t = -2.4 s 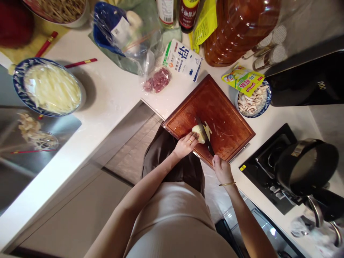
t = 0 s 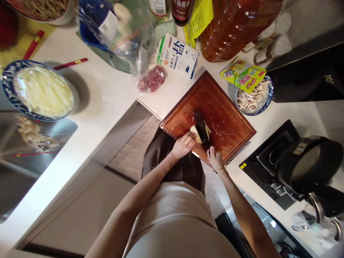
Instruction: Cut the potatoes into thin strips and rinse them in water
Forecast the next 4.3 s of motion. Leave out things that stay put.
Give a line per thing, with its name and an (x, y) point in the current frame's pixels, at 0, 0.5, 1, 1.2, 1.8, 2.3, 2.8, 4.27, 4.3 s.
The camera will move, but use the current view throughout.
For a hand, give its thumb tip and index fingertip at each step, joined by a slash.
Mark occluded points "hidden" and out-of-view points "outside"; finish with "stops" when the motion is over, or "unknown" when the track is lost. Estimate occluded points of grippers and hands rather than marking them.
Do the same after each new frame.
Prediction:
right hand: (211, 147)/(208, 159) (211, 154)/(207, 164) (212, 156)/(209, 166) (214, 156)/(212, 169) (213, 152)/(210, 163) (211, 155)/(207, 165) (205, 149)/(203, 158) (211, 154)/(208, 167) (211, 154)/(207, 167)

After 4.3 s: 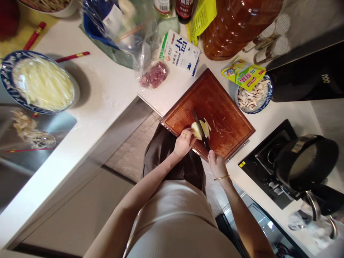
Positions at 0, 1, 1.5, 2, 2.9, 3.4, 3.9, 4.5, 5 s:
right hand: (211, 150)/(207, 163) (210, 152)/(206, 162) (211, 150)/(204, 161) (205, 145)/(201, 154) (209, 150)/(204, 161) (208, 150)/(202, 159) (207, 145)/(203, 156) (208, 151)/(203, 159) (207, 153)/(202, 156)

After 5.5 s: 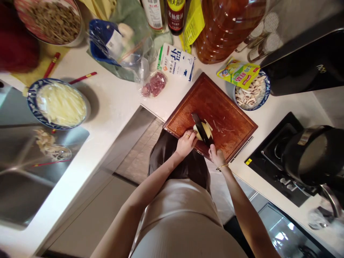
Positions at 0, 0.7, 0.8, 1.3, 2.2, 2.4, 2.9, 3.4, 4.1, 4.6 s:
right hand: (211, 144)/(208, 157) (210, 152)/(208, 162) (211, 151)/(208, 162) (211, 149)/(207, 160) (210, 150)/(208, 163) (210, 151)/(208, 162) (211, 150)/(208, 162) (206, 146)/(203, 153) (208, 151)/(205, 162) (208, 153)/(204, 163)

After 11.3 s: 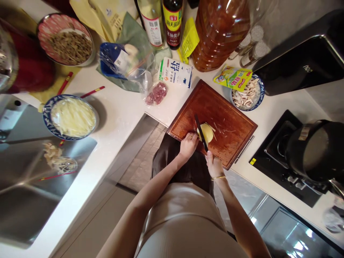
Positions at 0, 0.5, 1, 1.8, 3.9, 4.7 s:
black kitchen knife: hidden (200, 134) (201, 135) (229, 138) (218, 138) (225, 137)
left hand: (199, 139)/(198, 137) (199, 138)/(198, 138) (198, 138)/(198, 137) (210, 149)/(218, 137) (212, 134)/(211, 129) (216, 131)/(219, 118)

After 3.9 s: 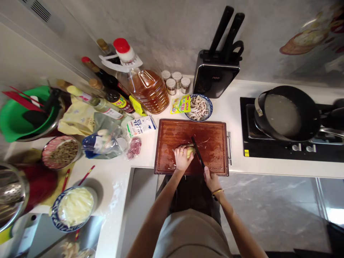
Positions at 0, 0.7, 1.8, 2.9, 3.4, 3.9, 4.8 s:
black kitchen knife: (198, 153) (203, 149) (201, 149) (206, 148) hidden hidden (196, 155)
peeled potato: (189, 151) (190, 152) (186, 158) (181, 155) (184, 158) (183, 157) (181, 156)
left hand: (192, 153)/(190, 148) (191, 149)/(187, 138) (193, 153)/(195, 145) (197, 155)/(197, 154) (197, 147)/(196, 142) (195, 154)/(197, 154) (192, 159)/(193, 154)
right hand: (206, 168)/(203, 177) (210, 164)/(209, 177) (210, 164)/(209, 175) (213, 163)/(211, 173) unknown

